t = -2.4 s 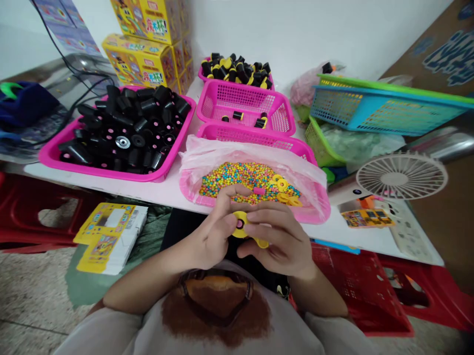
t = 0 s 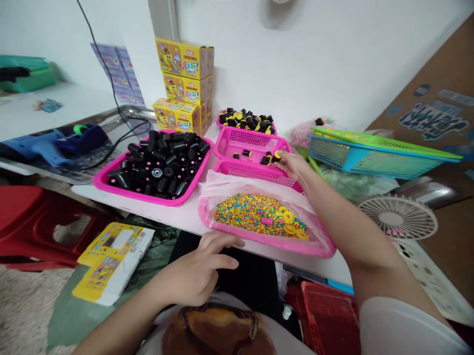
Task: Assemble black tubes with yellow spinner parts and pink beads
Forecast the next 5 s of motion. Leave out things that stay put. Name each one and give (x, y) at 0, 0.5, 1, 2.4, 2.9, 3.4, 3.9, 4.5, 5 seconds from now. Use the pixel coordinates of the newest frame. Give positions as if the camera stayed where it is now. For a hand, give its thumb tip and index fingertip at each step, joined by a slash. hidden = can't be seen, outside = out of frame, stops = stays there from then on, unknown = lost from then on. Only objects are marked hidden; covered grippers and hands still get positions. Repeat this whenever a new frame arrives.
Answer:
small pink scoop: (267, 222) (267, 222) (267, 222) (268, 220) (266, 217) (262, 211) hidden hidden (253, 221)
left hand: (208, 266)/(238, 265) (173, 196)/(191, 185) unknown

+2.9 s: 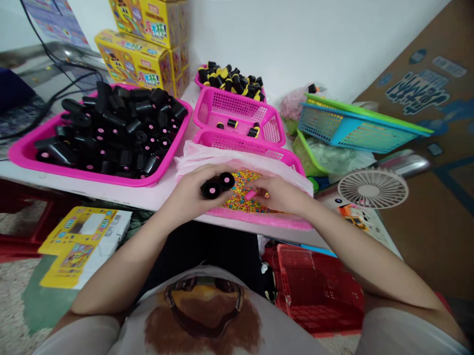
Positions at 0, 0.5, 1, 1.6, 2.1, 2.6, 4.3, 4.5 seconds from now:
small pink scoop: (251, 194) (247, 188) hidden hidden (238, 199) (237, 201) (243, 193) hidden
right hand: (256, 196)/(243, 191) (242, 188)/(251, 187) (243, 182)/(232, 181) (236, 193)/(223, 200) (233, 202)/(224, 202) (241, 202)/(230, 207) (244, 194)/(236, 198) (237, 199)/(228, 204)

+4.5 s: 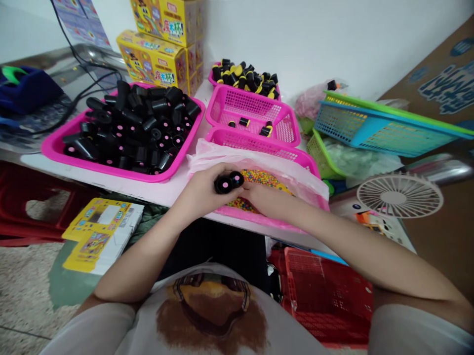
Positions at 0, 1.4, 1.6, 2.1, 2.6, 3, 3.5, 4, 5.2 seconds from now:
small pink scoop: hidden hidden (233, 179) (252, 195) stops
black tube with pink center: (236, 179) hidden hidden (241, 178) (253, 186) (266, 200) (267, 223) (274, 237) (272, 244)
black tube with pink center: (224, 184) (223, 178) (221, 178) (223, 182) (227, 189) (236, 202) (241, 223) (242, 237) (238, 242)
yellow spinner cap: hidden hidden hidden hidden (296, 191) (316, 197) (260, 215) (262, 231) (262, 238)
left hand: (240, 190)/(240, 174) (243, 184)/(238, 178) (242, 184)/(239, 177) (244, 189)/(240, 175) (252, 198)/(249, 182) (260, 211)/(261, 195) (267, 235)/(256, 187) (270, 250)/(262, 195) (270, 260)/(256, 190)
right hand: (247, 199)/(237, 203) (245, 168)/(220, 180) (251, 167)/(225, 180) (288, 211)/(284, 211) (294, 200)/(296, 188) (311, 209)/(324, 207) (261, 237)/(260, 219) (258, 245)/(257, 232) (257, 260)/(259, 237)

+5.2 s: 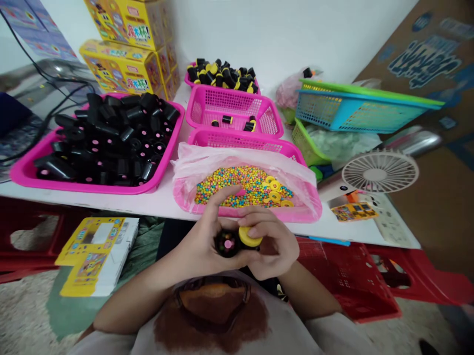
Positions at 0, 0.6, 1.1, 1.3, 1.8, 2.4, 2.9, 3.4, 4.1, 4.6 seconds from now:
black tube with pink center: (249, 242) (239, 219) (269, 128) stops
black tube with pink center: (227, 243) (213, 224) (222, 232) (222, 228) (239, 226) (237, 238) (251, 256) (249, 251) (246, 242) (268, 124)
yellow spinner cap: (250, 235) (233, 205) hidden hidden hidden hidden hidden hidden hidden hidden
yellow spinner cap: hidden hidden hidden hidden (279, 188) (239, 236) (254, 246) (252, 250) (244, 236) (265, 128)
left hand: (261, 255)/(240, 188) (248, 238)/(223, 170) (256, 243)/(250, 209) (249, 239)/(234, 193) (254, 235)/(241, 206) (231, 232)/(231, 221) (247, 231)/(244, 226) (248, 265)/(252, 241) (241, 252)/(248, 235) (247, 267)/(263, 273)
right hand: (247, 258)/(247, 234) (242, 215)/(233, 197) (266, 134)/(268, 110) (265, 161)/(258, 160) (279, 188)/(275, 189) (252, 254)/(239, 248) (251, 270)/(252, 242) (262, 265)/(263, 248) (244, 241)/(237, 216) (261, 122)/(267, 109)

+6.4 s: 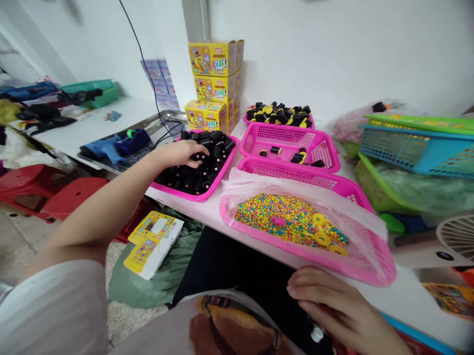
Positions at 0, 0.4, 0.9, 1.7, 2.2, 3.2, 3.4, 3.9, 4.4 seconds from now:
small pink scoop: (278, 222) (278, 222) (278, 222) (278, 222) (287, 215) (284, 202) (275, 199) (293, 212) hidden
bunch of three black tubes: (199, 155) (201, 172) (206, 174) (222, 189) (253, 207) (257, 203) stops
left hand: (199, 163)/(207, 157) (202, 184)/(208, 172) (199, 185)/(210, 171) (238, 202)/(236, 178) (264, 217)/(263, 195) (267, 216)/(264, 195) (269, 213)/(264, 191) stops
right hand: (301, 301)/(290, 300) (290, 305)/(280, 303) (279, 318)/(268, 315) (302, 243)/(291, 242) (288, 217)/(284, 223) (284, 210)/(270, 200) (281, 199)/(266, 199) (295, 216)/(289, 217) (271, 225)/(260, 222)

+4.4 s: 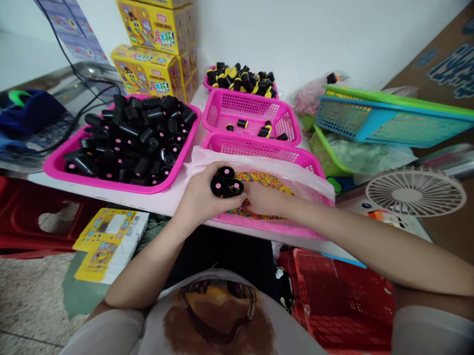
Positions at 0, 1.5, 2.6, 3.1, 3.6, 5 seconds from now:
small pink scoop: hidden hidden (231, 180) (230, 176) (260, 199) hidden
bunch of three black tubes: (227, 182) (230, 187) (229, 187) (229, 185) (228, 185) (249, 216)
yellow spinner cap: hidden hidden hidden hidden (285, 201) (266, 221)
left hand: (241, 195)/(233, 174) (241, 201)/(237, 178) (240, 199)/(238, 178) (241, 198)/(236, 175) (241, 198)/(234, 177) (273, 237)/(265, 207)

